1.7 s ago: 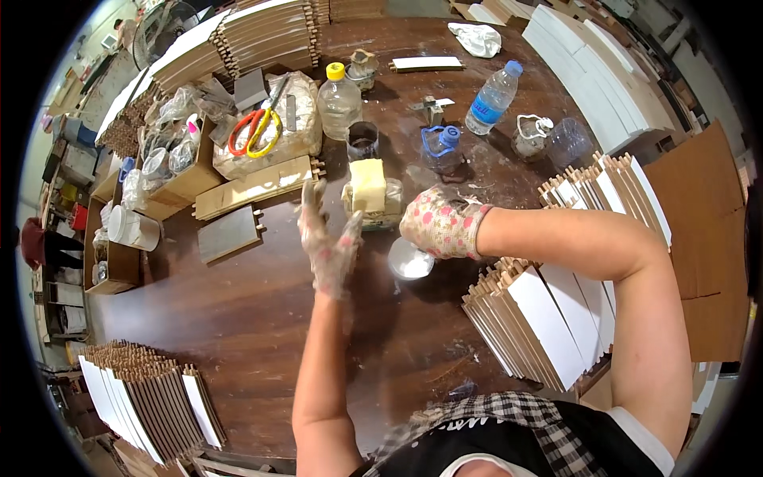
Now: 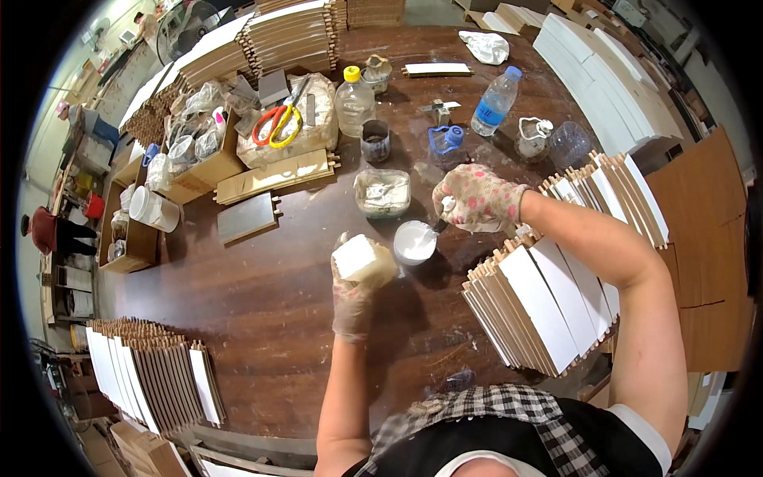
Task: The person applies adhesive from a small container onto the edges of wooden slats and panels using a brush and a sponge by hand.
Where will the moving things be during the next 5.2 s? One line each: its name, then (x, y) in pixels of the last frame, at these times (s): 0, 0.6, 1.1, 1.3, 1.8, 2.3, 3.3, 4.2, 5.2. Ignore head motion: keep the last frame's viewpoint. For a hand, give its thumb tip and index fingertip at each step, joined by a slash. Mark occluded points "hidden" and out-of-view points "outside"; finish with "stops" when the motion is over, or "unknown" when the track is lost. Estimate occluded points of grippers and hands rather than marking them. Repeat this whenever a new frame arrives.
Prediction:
yellow sponge: (364, 260) (376, 248) (378, 247) (385, 251) (391, 265) (391, 279) (389, 283) (384, 272) (575, 340)
small glue brush: (434, 231) (436, 216) (428, 214) (431, 224) (435, 218) (439, 224) (435, 251) (424, 219) hidden
crumpled white rag: (451, 205) (493, 214) (495, 223) (494, 231) (506, 221) (518, 228) (500, 248) (435, 196) (612, 379)
left hand: (373, 271)/(361, 247) (370, 265)/(357, 243) (402, 255)/(377, 231) (406, 261)/(382, 235) (414, 273)/(394, 247) (411, 285)/(391, 253) (404, 294)/(396, 269) (391, 296)/(383, 261) (420, 296)/(394, 267)
right hand: (454, 214)/(448, 212) (464, 205)/(460, 198) (460, 205)/(453, 199) (455, 215)/(446, 206) (467, 200)/(458, 187) (474, 206)/(469, 195) (461, 236)/(456, 221) (442, 200)/(433, 195) (569, 380)/(610, 331)

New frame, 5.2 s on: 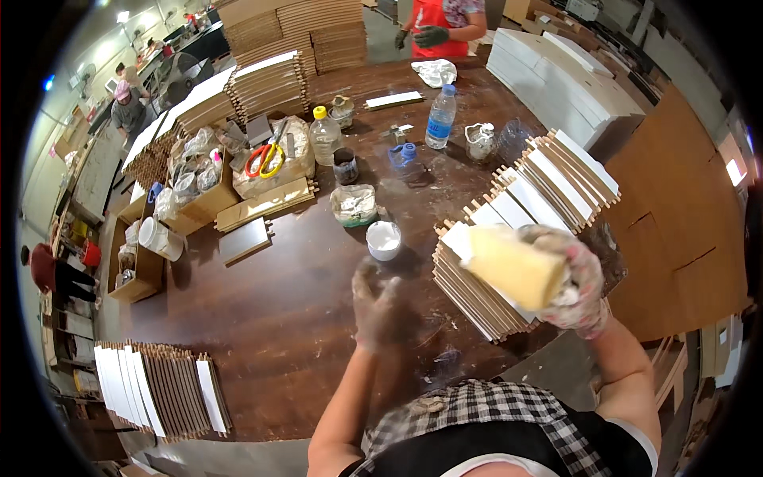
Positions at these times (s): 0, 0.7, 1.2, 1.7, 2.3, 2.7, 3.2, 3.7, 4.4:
yellow sponge: (513, 265) (586, 251) (617, 278) (608, 311) (624, 305) (620, 291) (612, 293) (601, 290) (609, 282)
crumpled white rag: (560, 290) (580, 283) (604, 306) (592, 338) (605, 337) (600, 331) (592, 331) (584, 326) (591, 320)
cut-off bluish plastic bottle bottom: (515, 140) (515, 140) (515, 140) (515, 140) (525, 96) (423, 138) (407, 186) stops
cut-off bottle top with blue cap and handle: (404, 159) (404, 159) (404, 159) (404, 159) (404, 159) (404, 159) (404, 159) (404, 159) (355, 121)
left hand: (394, 280)/(370, 259) (403, 218)/(389, 202) (491, 136)/(497, 127) (504, 139)/(520, 115) (520, 93)/(519, 68) (415, 150)/(412, 105) (401, 200)/(405, 157) (411, 133)/(415, 121) (360, 122)/(367, 114)
right hand: (522, 304)/(534, 243) (593, 265)/(599, 227) (620, 269)/(620, 277) (618, 318)/(612, 310) (630, 323)/(622, 306) (628, 314)/(620, 299) (622, 312)/(616, 298) (609, 308)/(608, 295) (618, 300)/(611, 293)

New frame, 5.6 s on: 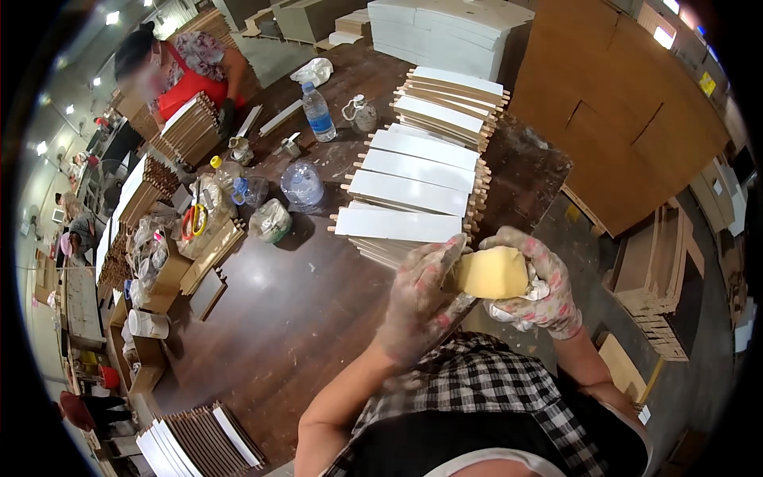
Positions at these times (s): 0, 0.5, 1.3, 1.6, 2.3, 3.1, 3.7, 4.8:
yellow sponge: (490, 273) (538, 255) (444, 282) (377, 331) (293, 332) (269, 307) (267, 302) (275, 303)
crumpled white rag: (515, 308) (533, 308) (478, 314) (410, 360) (327, 362) (311, 338) (308, 333) (316, 337)
white wooden slat with dowels: (398, 224) (398, 224) (377, 347) (332, 388) (279, 400) (283, 400) stops
left hand: (472, 299)/(462, 239) (366, 244)/(365, 244) (348, 342)/(345, 321) (332, 382)/(324, 361) (290, 390)/(265, 364) (294, 393)/(266, 369) (294, 389)/(267, 366) (296, 389)/(274, 364)
right hand: (493, 308)/(499, 236) (551, 276)/(546, 246) (471, 304)/(438, 261) (400, 356)/(373, 315) (305, 356)/(290, 317) (280, 327)/(267, 299) (278, 322)/(266, 292) (288, 319)/(274, 287)

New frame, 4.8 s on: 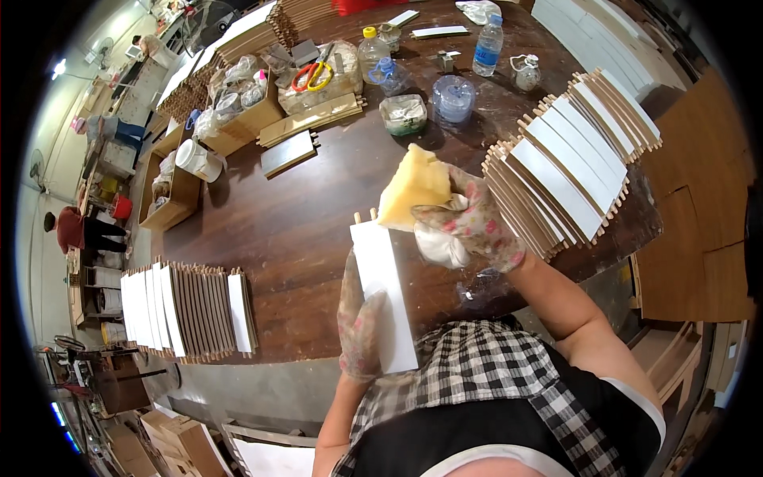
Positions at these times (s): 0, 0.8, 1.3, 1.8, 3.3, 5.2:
yellow sponge: (414, 188) (452, 183) (427, 213) (393, 242) (391, 184) (358, 203)
crumpled white rag: (441, 246) (484, 229) (471, 253) (462, 284) (427, 229) (404, 221)
white wooden slat with dowels: (384, 296) (374, 286) (356, 257) (346, 269) (366, 286) (379, 291)
left hand: (382, 293)/(359, 253) (368, 284)/(352, 249) (337, 241)/(354, 214) (322, 250)/(351, 228) (356, 276)/(354, 272) (356, 267)/(384, 263)
right hand: (422, 211)/(421, 172) (480, 194)/(462, 200) (465, 214)/(443, 196) (444, 242)/(415, 237) (397, 209)/(395, 173) (376, 225)/(363, 178)

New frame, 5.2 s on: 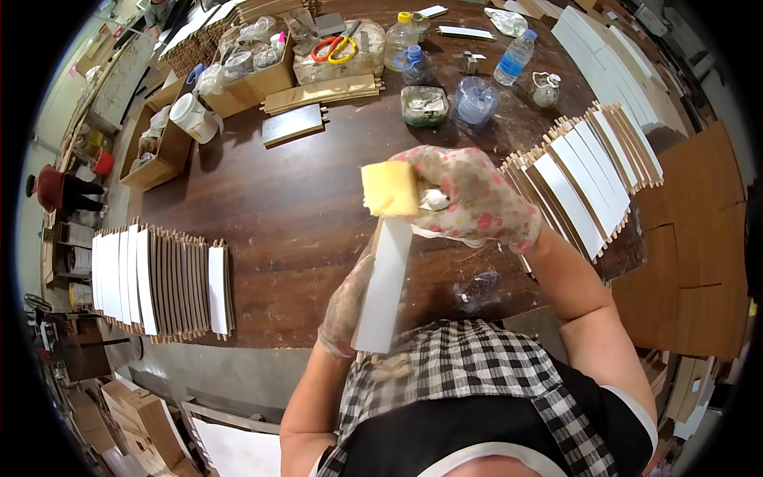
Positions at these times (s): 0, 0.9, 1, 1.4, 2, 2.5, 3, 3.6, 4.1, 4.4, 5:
yellow sponge: (390, 188) (390, 197) (389, 190) (433, 148) (426, 157) (451, 187) (407, 262) (409, 228) (396, 228) stops
crumpled white rag: (436, 215) (430, 216) (428, 206) (465, 212) (438, 225) (475, 251) (438, 305) (436, 278) (429, 274) stops
white wooden slat with dowels: (384, 284) (384, 284) (387, 281) (379, 278) (373, 308) (322, 277) (317, 268) (328, 260) (338, 261) (340, 261) (343, 258)
left hand: (365, 256)/(390, 255) (370, 259)/(393, 255) (371, 258)/(396, 253) (356, 265)/(383, 255) (376, 285)/(389, 255) (335, 273)/(319, 245) (300, 264)/(286, 240) (308, 257)/(299, 232) (323, 257)/(305, 229) (326, 255)/(306, 229) (326, 251)/(317, 225)
right hand: (405, 214)/(399, 162) (405, 224)/(396, 178) (408, 213)/(399, 171) (456, 159)/(446, 118) (455, 173)/(441, 151) (471, 202)/(465, 170) (418, 291)/(411, 239) (418, 259)/(419, 204) (405, 256)/(404, 208) (409, 263)/(408, 206) (404, 262)/(403, 206)

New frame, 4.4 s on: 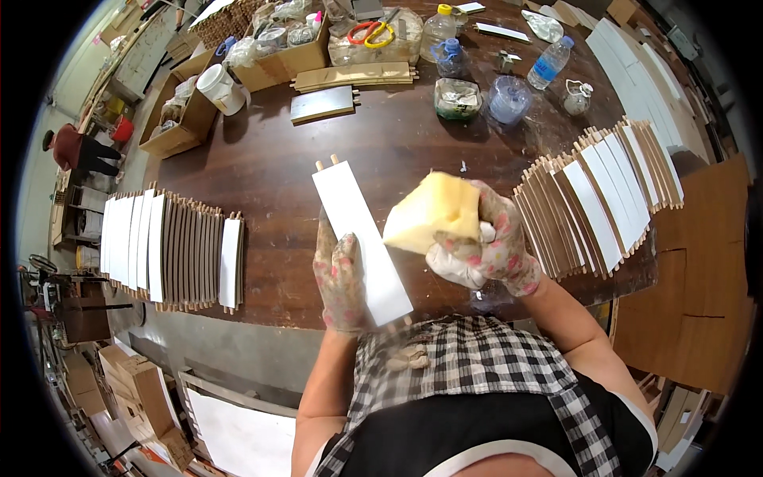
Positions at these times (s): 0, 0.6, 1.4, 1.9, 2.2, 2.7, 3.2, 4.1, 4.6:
yellow sponge: (433, 212) (429, 213) (445, 263) (463, 152) (403, 91) (427, 227) (481, 193) (462, 217) (446, 222)
crumpled white rag: (457, 265) (454, 265) (491, 276) (458, 229) (400, 141) (422, 279) (497, 257) (476, 269) (468, 268)
white wooden slat with dowels: (362, 243) (366, 240) (352, 234) (374, 227) (406, 232) (372, 200) (361, 201) (363, 224) (370, 227)
left hand: (349, 235)/(331, 207) (349, 231)/(342, 205) (334, 222)/(336, 201) (358, 223)/(347, 191) (399, 227)/(388, 194) (375, 208)/(372, 192) (334, 194)/(359, 177) (367, 216)/(355, 195) (353, 217)/(350, 189)
right hand: (436, 251)/(441, 193) (431, 250)/(436, 193) (452, 298)/(448, 241) (474, 195)/(480, 148) (389, 123)/(419, 85) (429, 275)/(449, 200) (513, 198)/(487, 194) (468, 243)/(468, 198) (450, 248)/(447, 199)

